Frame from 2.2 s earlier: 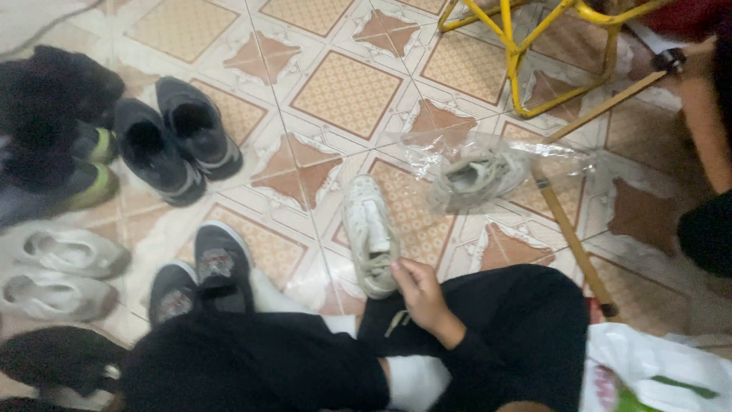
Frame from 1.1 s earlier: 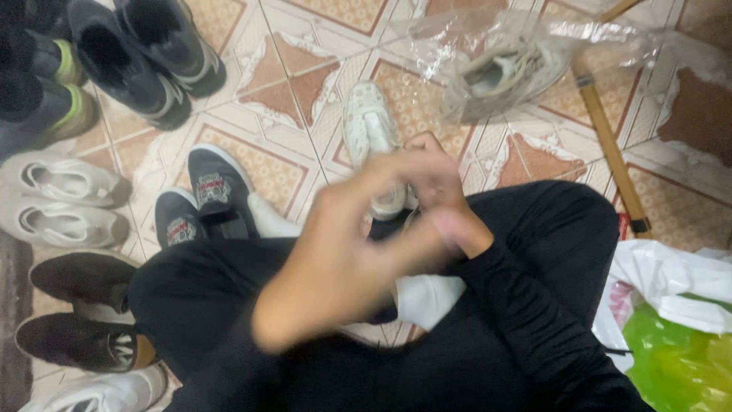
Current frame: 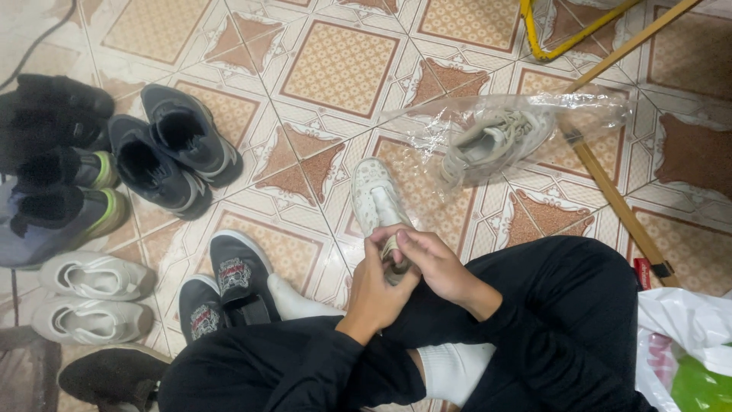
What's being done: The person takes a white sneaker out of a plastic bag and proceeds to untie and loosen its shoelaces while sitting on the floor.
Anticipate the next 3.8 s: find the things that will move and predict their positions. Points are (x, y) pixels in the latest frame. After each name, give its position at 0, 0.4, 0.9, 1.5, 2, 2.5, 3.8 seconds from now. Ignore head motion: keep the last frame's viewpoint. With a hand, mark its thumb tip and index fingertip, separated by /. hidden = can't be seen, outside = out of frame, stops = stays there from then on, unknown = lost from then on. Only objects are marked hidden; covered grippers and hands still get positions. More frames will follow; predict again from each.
white patterned sneaker: (383, 217) (384, 215) (376, 219) (380, 222) (373, 216) (371, 215) (304, 187)
white patterned sneaker: (498, 143) (498, 143) (498, 143) (498, 143) (498, 143) (498, 143) (484, 157)
clear plastic bag: (515, 135) (515, 135) (515, 135) (515, 135) (515, 135) (515, 135) (506, 148)
left hand: (418, 269)/(395, 256) (395, 267)/(402, 264) (381, 258)/(390, 247) (398, 248)/(399, 251) (390, 221)/(389, 229) (405, 248)/(390, 227) (388, 289)/(392, 266)
right hand: (401, 230)/(373, 240) (388, 250)/(389, 264) (396, 250)/(383, 229) (390, 223)/(395, 221) (386, 222)/(393, 219) (382, 222)/(384, 217) (450, 181)/(464, 173)

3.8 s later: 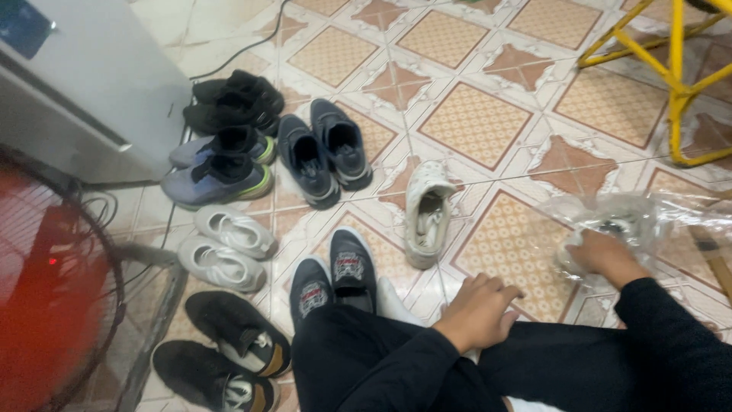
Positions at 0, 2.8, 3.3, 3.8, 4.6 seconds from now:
white patterned sneaker: (612, 232) hidden hidden outside (522, 247)
clear plastic bag: (640, 229) outside outside outside outside
left hand: (510, 314)/(517, 295) (723, 242)/(731, 253) outside (586, 239)/(608, 228) (500, 256)/(495, 234)

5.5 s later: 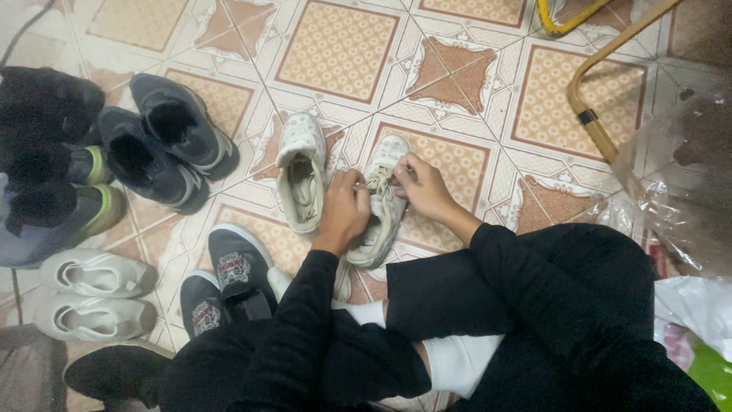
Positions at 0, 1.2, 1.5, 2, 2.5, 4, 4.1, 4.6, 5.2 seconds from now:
left hand: (360, 187)/(361, 186) (356, 239)/(349, 228) (375, 208)/(369, 183) (375, 198)/(372, 210) (315, 170)/(316, 194) outside outside (371, 243)/(360, 223) (359, 205)/(355, 197)
right hand: (397, 170)/(396, 176) (424, 196)/(432, 187) (394, 211)/(393, 192) (386, 205)/(386, 199) (393, 237)/(406, 240) (471, 372)/(479, 379) (469, 373)/(478, 379) (412, 290)/(419, 295) (387, 197)/(386, 199)

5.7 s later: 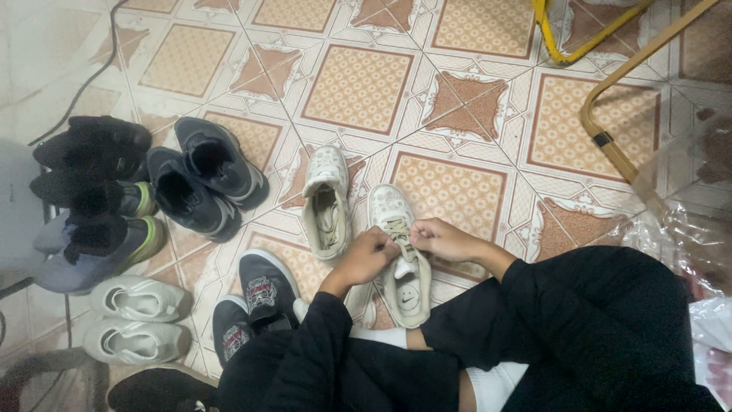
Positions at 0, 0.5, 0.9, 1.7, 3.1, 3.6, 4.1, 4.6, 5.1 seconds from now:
white patterned sneaker: (400, 253) (416, 253) (410, 231) (410, 236) (437, 232) (459, 229) (444, 230) (440, 233) (439, 236)
left hand: (394, 248)/(390, 257) (393, 264)/(387, 259) (370, 227)/(370, 228) (351, 227)/(346, 239) (340, 238)/(346, 243) (479, 357)/(481, 364) (418, 233)/(424, 228) (425, 231)/(422, 227) (426, 233)/(425, 231)
right hand: (414, 240)/(419, 244) (440, 259)/(455, 256) (435, 210)/(435, 223) (454, 194)/(462, 213) (489, 214)/(509, 218) (497, 353)/(479, 356) (457, 227)/(460, 226) (451, 230)/(450, 226) (453, 229)/(449, 232)

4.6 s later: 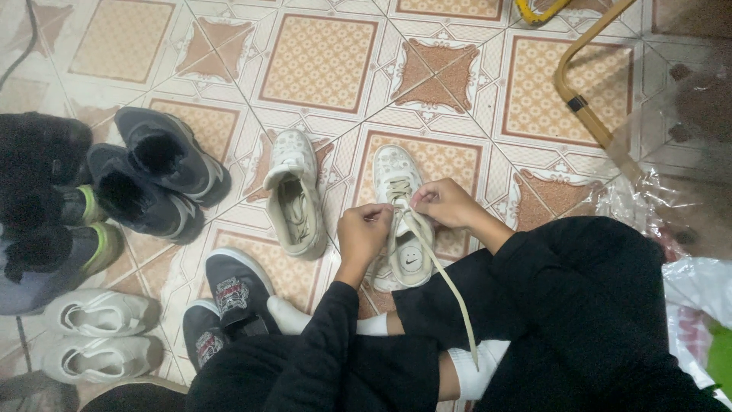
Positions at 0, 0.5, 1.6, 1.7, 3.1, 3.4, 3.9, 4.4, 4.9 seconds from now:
white patterned sneaker: (403, 215) (403, 218) (394, 216) (395, 220) (385, 233) (389, 233) (392, 233) (390, 229) (390, 226)
left hand: (388, 213)/(385, 209) (389, 216)/(388, 213) (374, 209)/(376, 212) (372, 211)/(376, 215) (371, 228)/(368, 221) (371, 230)/(367, 217) (360, 233)/(360, 220) (355, 225)/(340, 216) (340, 217)/(326, 215)
right hand: (415, 209)/(415, 206) (417, 208)/(414, 211) (409, 200)/(409, 201) (410, 202)/(409, 202) (403, 224)/(405, 212) (408, 223)/(412, 207) (425, 211)/(422, 200) (423, 193)/(425, 191) (436, 171)/(440, 180)

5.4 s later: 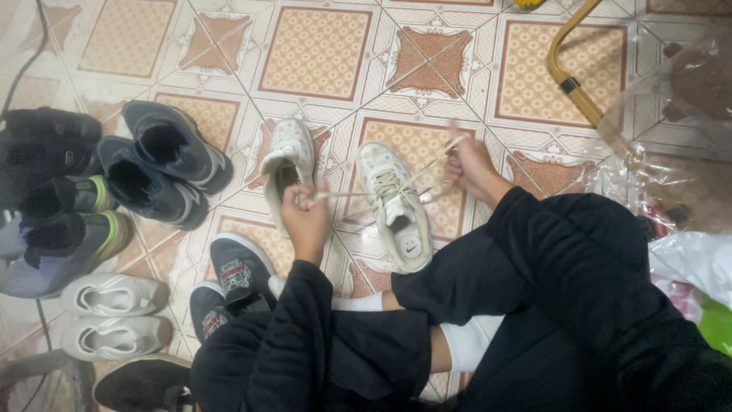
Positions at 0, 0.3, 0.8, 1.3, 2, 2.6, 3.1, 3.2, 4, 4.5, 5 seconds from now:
white patterned sneaker: (393, 206) (395, 205) (403, 200) (408, 196) (404, 196) (402, 198) (402, 195) (400, 192) (407, 201) (409, 197) (397, 201)
left hand: (328, 184)/(315, 194) (327, 186)/(313, 204) (388, 220)/(375, 195) (431, 201)/(420, 204) (425, 202)/(418, 212) (426, 200)/(411, 200) (406, 202)/(402, 211) (402, 200)/(398, 211) (398, 208)/(387, 216) (454, 286)/(442, 297) (398, 201)/(384, 190)
right hand: (443, 137)/(450, 152) (428, 142)/(445, 164) (417, 174)/(435, 191) (430, 181)/(433, 182) (431, 179)/(439, 184) (424, 189)/(435, 194) (444, 180)/(448, 186) (457, 167)/(459, 171) (418, 299)/(421, 304) (437, 185)/(432, 187) (407, 206)/(409, 195)

